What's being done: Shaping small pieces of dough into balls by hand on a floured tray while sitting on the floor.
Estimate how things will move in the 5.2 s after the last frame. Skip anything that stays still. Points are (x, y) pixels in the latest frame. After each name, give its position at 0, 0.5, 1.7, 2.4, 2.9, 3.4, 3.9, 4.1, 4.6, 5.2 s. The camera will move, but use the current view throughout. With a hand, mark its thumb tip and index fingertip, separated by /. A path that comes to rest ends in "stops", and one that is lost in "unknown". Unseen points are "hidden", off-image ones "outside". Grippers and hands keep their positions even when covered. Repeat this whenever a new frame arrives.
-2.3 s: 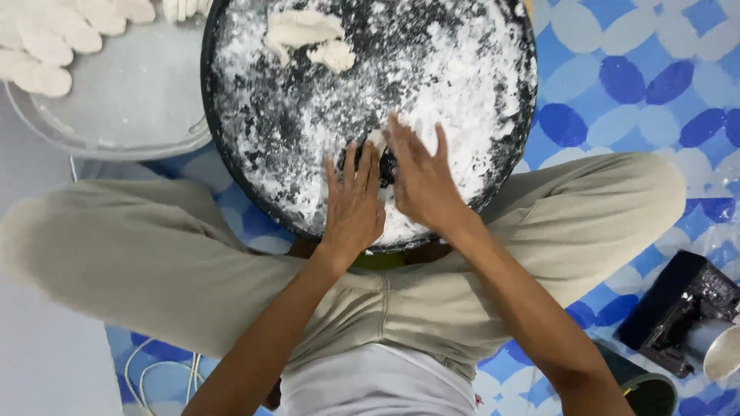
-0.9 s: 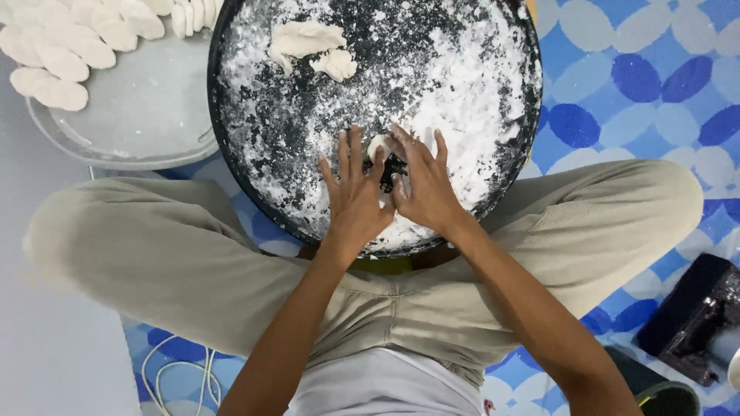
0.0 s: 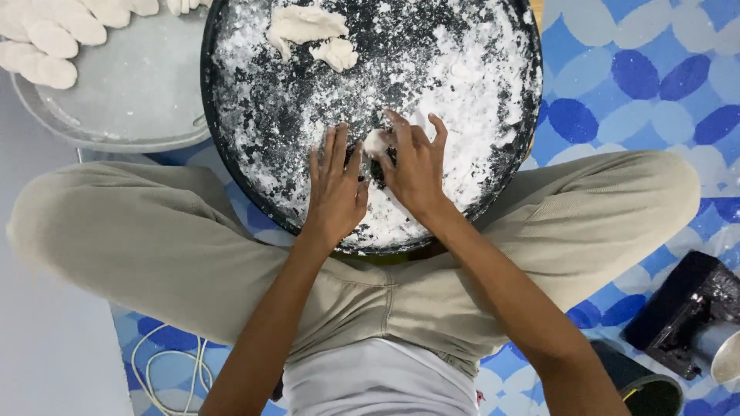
left hand: (362, 184)/(360, 146) (364, 186)/(359, 149) (367, 179)/(360, 144) (386, 188)/(384, 141) (392, 199)/(389, 130) (390, 202)/(373, 138) (399, 208)/(381, 146) (400, 202)/(376, 139) (372, 178)/(368, 128) (372, 184)/(373, 148)
right hand: (375, 149)/(384, 109) (380, 144)/(382, 109) (387, 152)/(386, 137) (393, 150)/(396, 145) (392, 149)/(396, 136) (383, 140)/(376, 139) (402, 145)/(387, 114) (396, 163)/(395, 126) (386, 152)/(386, 135) (374, 151)/(375, 145)

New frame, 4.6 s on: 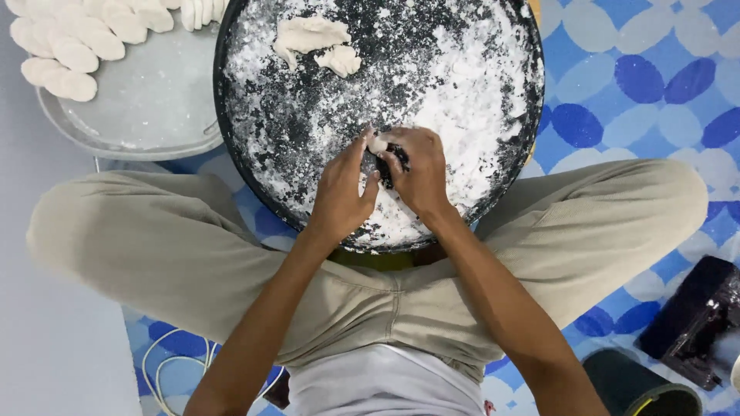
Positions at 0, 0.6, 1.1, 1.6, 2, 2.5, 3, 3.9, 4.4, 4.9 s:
left hand: (370, 177)/(365, 129) (370, 184)/(372, 150) (362, 193)/(373, 143) (372, 193)/(377, 135) (375, 193)/(387, 139) (395, 202)/(416, 147) (369, 186)/(376, 128) (378, 188)/(385, 139) (383, 188)/(392, 142) (378, 191)/(385, 127)
right hand: (384, 152)/(384, 136) (373, 152)/(374, 146) (377, 155)/(380, 139) (388, 162)/(379, 148) (396, 173)/(389, 151) (425, 164)/(413, 131) (395, 160)/(396, 144) (395, 174)/(389, 145) (407, 172)/(392, 148) (397, 171)/(391, 151)

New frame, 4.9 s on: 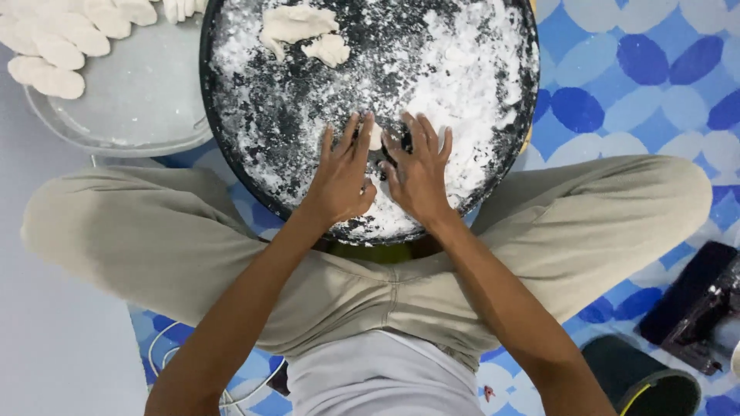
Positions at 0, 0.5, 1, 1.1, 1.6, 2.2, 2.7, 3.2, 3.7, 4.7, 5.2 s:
left hand: (368, 183)/(372, 117) (363, 188)/(381, 126) (369, 187)/(364, 127) (370, 188)/(365, 132) (366, 179)/(364, 130) (393, 182)/(374, 130) (388, 184)/(372, 128) (390, 188)/(372, 131) (392, 188)/(367, 128) (365, 159)/(362, 115) (375, 140)/(377, 132)
right hand: (386, 162)/(380, 142) (385, 163)/(382, 149) (379, 156)/(377, 137) (376, 152)/(374, 140) (373, 145)/(370, 126) (377, 145)/(374, 129) (379, 139)/(379, 131) (377, 140)/(378, 138) (390, 147)/(383, 130) (373, 148)/(373, 122) (361, 157)/(376, 114)

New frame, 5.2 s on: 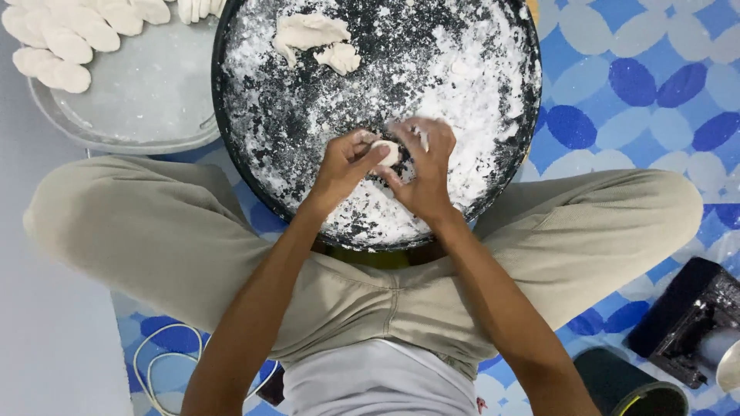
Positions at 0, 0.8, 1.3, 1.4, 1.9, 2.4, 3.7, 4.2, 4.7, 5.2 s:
small white dough ball: (385, 153) (409, 165) (412, 165) (412, 160) (409, 160) (399, 173) (406, 152) (404, 158) (401, 156) (392, 143)
left hand: (383, 147)/(385, 139) (409, 173)/(410, 171) (414, 171)/(414, 168) (419, 176)/(416, 166) (418, 166)/(415, 160) (397, 186)/(399, 173) (409, 155)/(408, 149) (408, 148)/(410, 155) (395, 143)/(397, 167) (406, 160)/(400, 147)
right hand: (369, 163)/(386, 122) (372, 163)/(386, 117) (382, 158)/(392, 123) (409, 179)/(387, 124) (389, 147)/(394, 129) (371, 171)/(376, 134) (384, 141)/(399, 95) (376, 149)/(382, 118) (378, 146)/(382, 112) (372, 145)/(383, 93)

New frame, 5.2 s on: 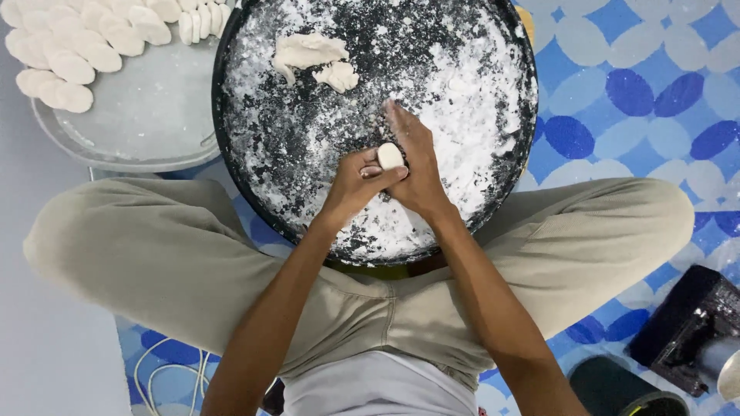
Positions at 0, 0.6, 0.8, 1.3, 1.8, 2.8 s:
left hand: (403, 174)/(398, 161) (388, 154)/(389, 156) (401, 167)/(397, 156) (391, 156)/(394, 156) (393, 159)/(395, 158) (402, 162)/(396, 176)
right hand: (370, 159)/(381, 110) (368, 160)/(368, 132) (381, 156)/(379, 130) (376, 155)/(382, 133) (369, 164)/(373, 135) (378, 160)/(386, 131)

